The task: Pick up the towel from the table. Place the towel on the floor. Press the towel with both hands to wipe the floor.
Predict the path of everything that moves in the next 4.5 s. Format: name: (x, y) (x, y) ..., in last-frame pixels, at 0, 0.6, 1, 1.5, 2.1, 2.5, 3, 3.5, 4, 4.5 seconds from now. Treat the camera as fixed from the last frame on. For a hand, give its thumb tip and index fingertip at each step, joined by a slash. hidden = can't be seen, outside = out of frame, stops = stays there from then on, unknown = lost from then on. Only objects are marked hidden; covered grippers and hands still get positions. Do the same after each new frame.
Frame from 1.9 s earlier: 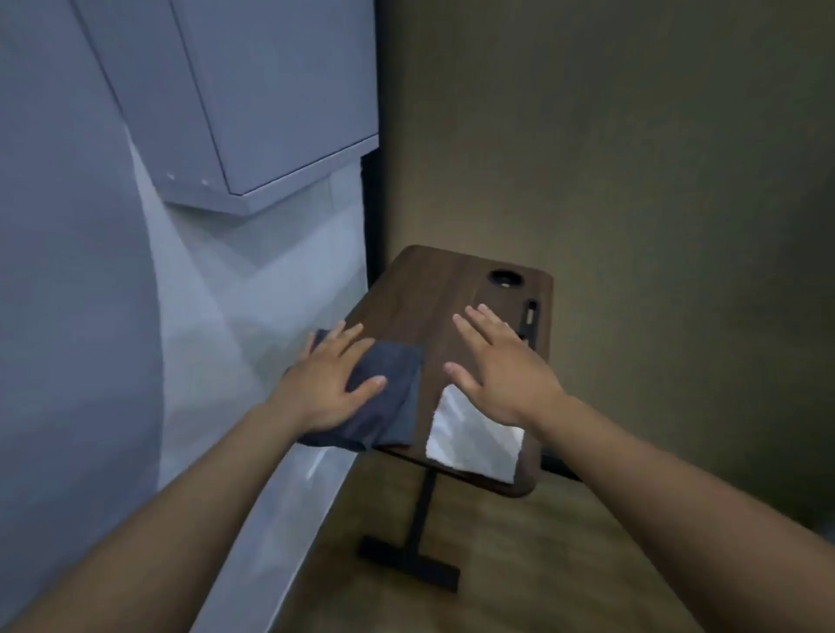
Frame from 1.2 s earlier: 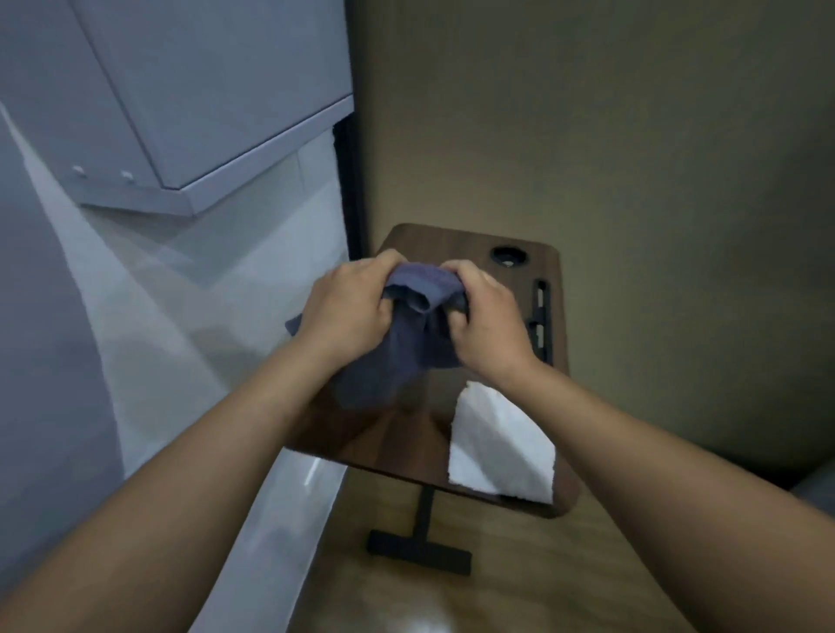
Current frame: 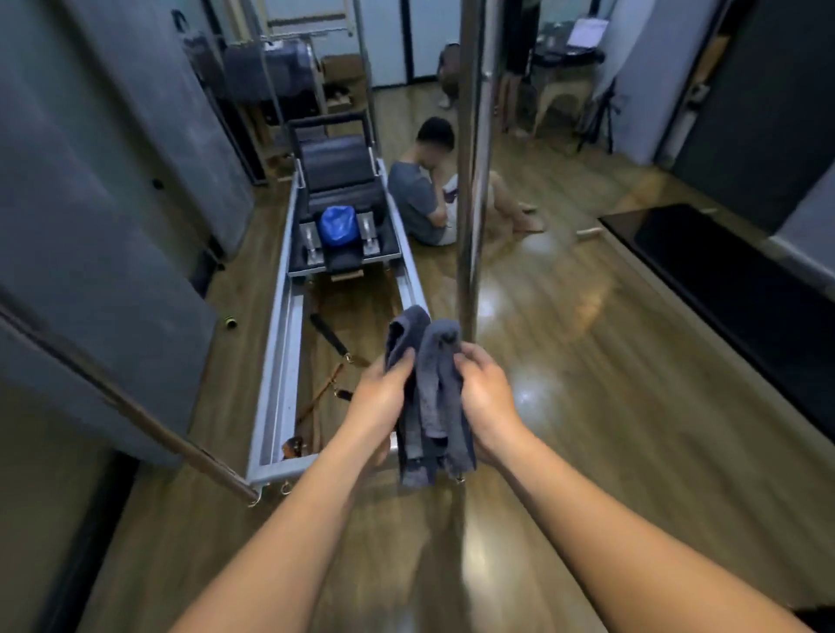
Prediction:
blue-gray towel: (431, 395) (594, 378) (589, 352) (624, 319) (596, 331) (559, 377) (544, 398) (510, 365) (487, 332) (483, 324)
left hand: (414, 350)/(423, 353) (611, 341)/(606, 348) (589, 316)/(597, 332) (613, 310)/(614, 308) (575, 329)/(572, 326) (541, 379)/(540, 372) (546, 403)/(535, 394) (511, 366)/(501, 358) (488, 333)/(479, 327) (484, 329)/(475, 322)
right hand: (455, 356)/(441, 353) (607, 366)/(603, 349) (593, 330)/(586, 322) (637, 323)/(628, 316) (609, 325)/(608, 323) (570, 369)/(567, 366) (548, 401)/(541, 389) (513, 366)/(506, 355) (489, 332)/(484, 323) (486, 326)/(480, 319)

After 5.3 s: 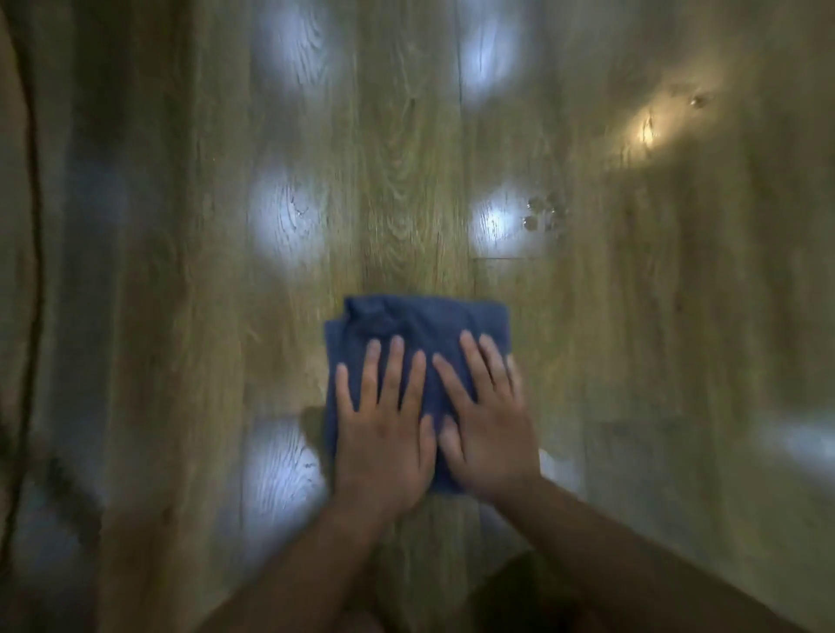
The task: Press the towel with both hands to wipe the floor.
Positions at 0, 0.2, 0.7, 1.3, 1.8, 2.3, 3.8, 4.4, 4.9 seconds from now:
blue-gray towel: (420, 392) (439, 438) (463, 124) (497, 468) (497, 463) (508, 465) (633, 210) (656, 274) (696, 340)
left hand: (428, 414)/(412, 355) (445, 464)/(429, 402) (474, 136)/(454, 85) (499, 506)/(495, 434) (504, 491)/(494, 426) (508, 483)/(504, 422) (647, 210)/(651, 153) (664, 288)/(666, 230) (696, 361)/(707, 300)
right hand: (446, 418)/(444, 354) (466, 459)/(457, 393) (487, 131)/(487, 82) (513, 503)/(521, 435) (519, 484)/(523, 427) (538, 502)/(536, 435) (664, 204)/(665, 168) (678, 289)/(685, 237) (720, 349)/(727, 299)

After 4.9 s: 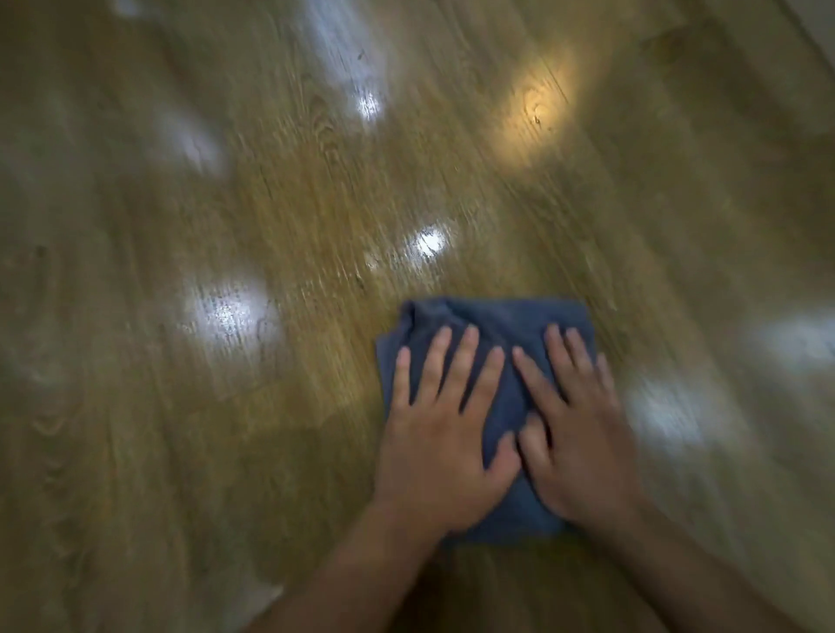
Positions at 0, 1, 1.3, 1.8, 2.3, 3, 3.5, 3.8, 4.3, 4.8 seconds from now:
blue-gray towel: (493, 418) (476, 134) (475, 132) (477, 130) (489, 145) (681, 537) (508, 218) (591, 414) (525, 365) (488, 330)
left hand: (502, 446)/(488, 362) (492, 137)/(458, 88) (492, 140)/(458, 95) (490, 140)/(459, 98) (489, 136)/(449, 100) (707, 566)/(653, 496) (519, 232)/(484, 190) (608, 452)/(563, 392) (539, 386)/(499, 333) (498, 363)/(464, 312)
right hand: (524, 421)/(516, 349) (505, 126)/(485, 81) (504, 121)/(484, 86) (503, 122)/(483, 80) (510, 120)/(504, 125) (710, 537)/(662, 460) (535, 202)/(512, 157) (624, 415)/(585, 348) (546, 362)/(520, 299) (504, 337)/(483, 276)

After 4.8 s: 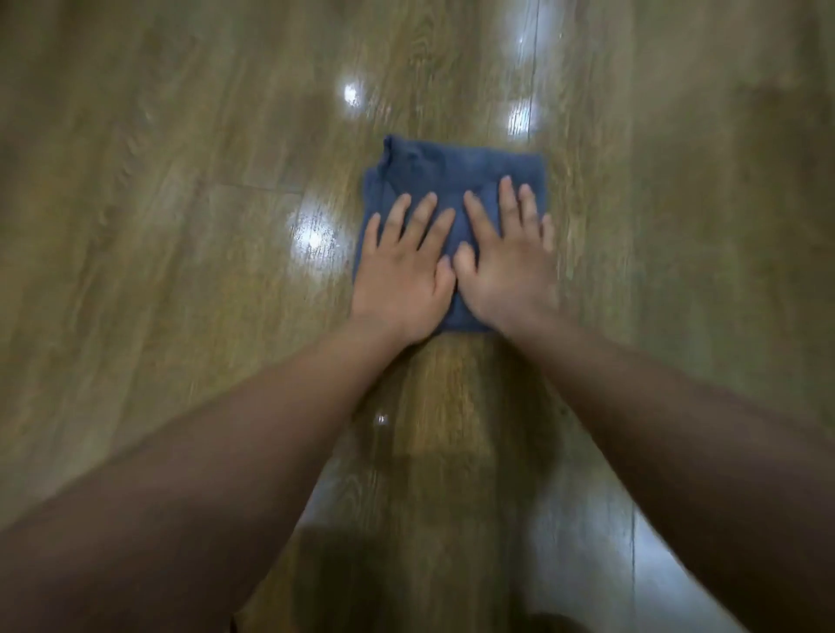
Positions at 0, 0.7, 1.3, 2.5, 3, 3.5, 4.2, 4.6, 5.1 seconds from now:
blue-gray towel: (454, 235) (421, 120) (299, 477) (262, 206) (262, 173) (250, 214) (243, 165) (62, 457) (46, 156)
left hand: (446, 258)/(443, 212) (398, 123)/(405, 84) (270, 541)/(285, 459) (242, 228)/(256, 183) (245, 198)/(256, 155) (232, 247)/(236, 201) (238, 191)/(241, 153) outside/(46, 485) (9, 179)/(24, 147)
right hand: (463, 246)/(474, 194) (426, 122)/(445, 78) (294, 521)/(320, 439) (266, 222)/(283, 173) (264, 189)/(283, 143) (256, 240)/(273, 192) (247, 178)/(264, 130) (67, 514)/(106, 436) (47, 173)/(70, 127)

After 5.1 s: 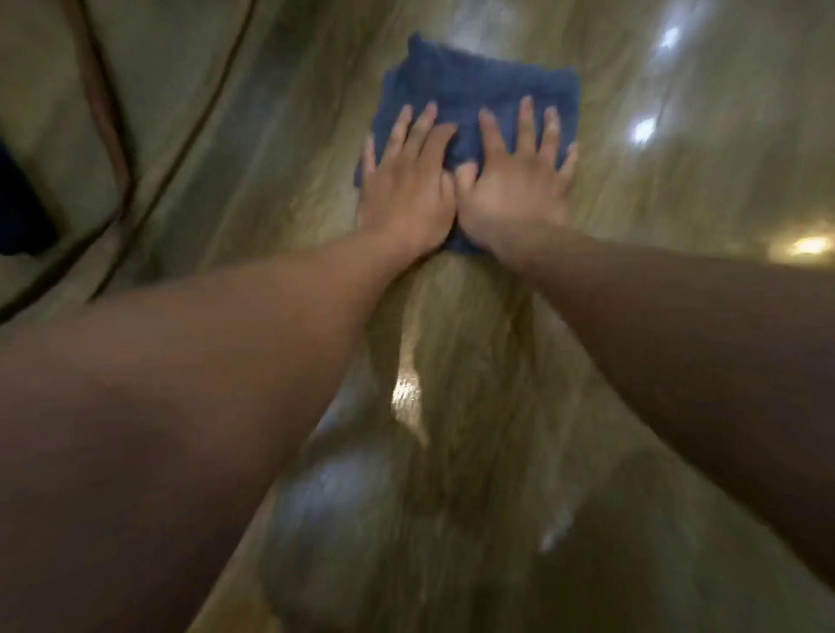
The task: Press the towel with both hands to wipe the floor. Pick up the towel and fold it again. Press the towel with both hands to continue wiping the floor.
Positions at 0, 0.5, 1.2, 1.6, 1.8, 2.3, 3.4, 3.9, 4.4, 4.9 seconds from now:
blue-gray towel: (470, 146) (365, 331) (326, 472) (314, 522) (240, 569) (155, 121) (555, 454) (541, 415) (489, 312) (502, 118)
left hand: (443, 169)/(441, 131) (320, 382)/(329, 340) (274, 360)/(265, 332) (379, 479)/(339, 433) (270, 470)/(218, 535) outside/(117, 620) (479, 401)/(467, 368) (485, 332)/(472, 312) (480, 314)/(465, 252) (490, 112)/(471, 79)
right hand: (468, 166)/(490, 116) (354, 378)/(381, 312) (383, 432)/(371, 346) (387, 433)/(402, 445) (385, 489)/(344, 435) (505, 386)/(507, 354) (571, 438)/(570, 408) (558, 468)/(558, 428) (510, 332)/(527, 264) (527, 115)/(528, 94)

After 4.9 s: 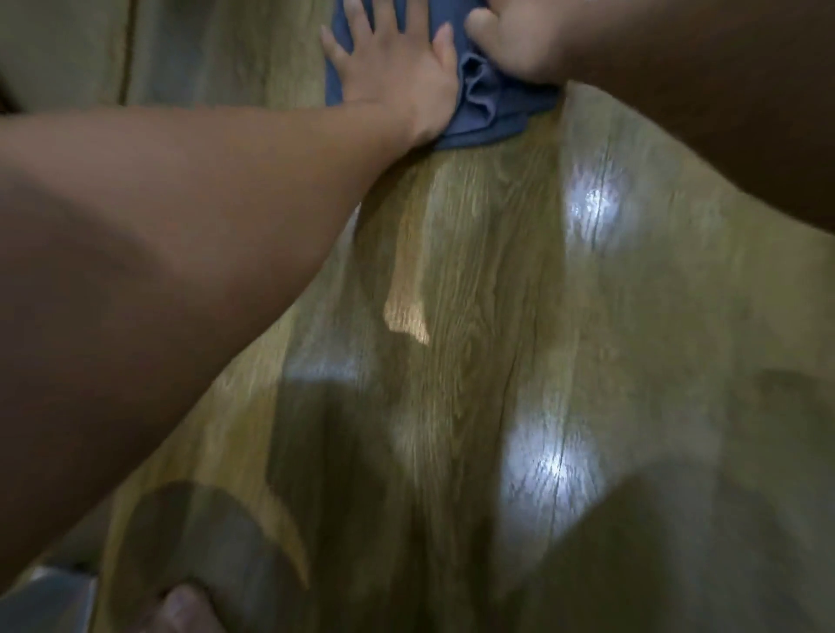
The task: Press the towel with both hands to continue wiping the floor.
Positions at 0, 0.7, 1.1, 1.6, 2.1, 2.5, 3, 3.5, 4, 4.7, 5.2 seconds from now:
blue-gray towel: (450, 46) (542, 392) (598, 93) (724, 583) (808, 201) outside outside (559, 415) (655, 471) (604, 322) (530, 364)
left hand: (435, 42)/(407, 6) (549, 411)/(508, 341) (597, 111)/(566, 51) outside/(695, 551) (826, 286)/(778, 188) outside outside (504, 562)/(493, 464) (594, 501)/(591, 449) (521, 342)/(512, 257) (485, 413)/(470, 375)
right hand: (477, 37)/(475, 10) (595, 423)/(570, 343) (636, 102)/(634, 27) outside/(770, 542) outside outside outside (507, 440)/(523, 360) (620, 481)/(643, 417) (566, 335)/(551, 260) (495, 409)/(485, 344)

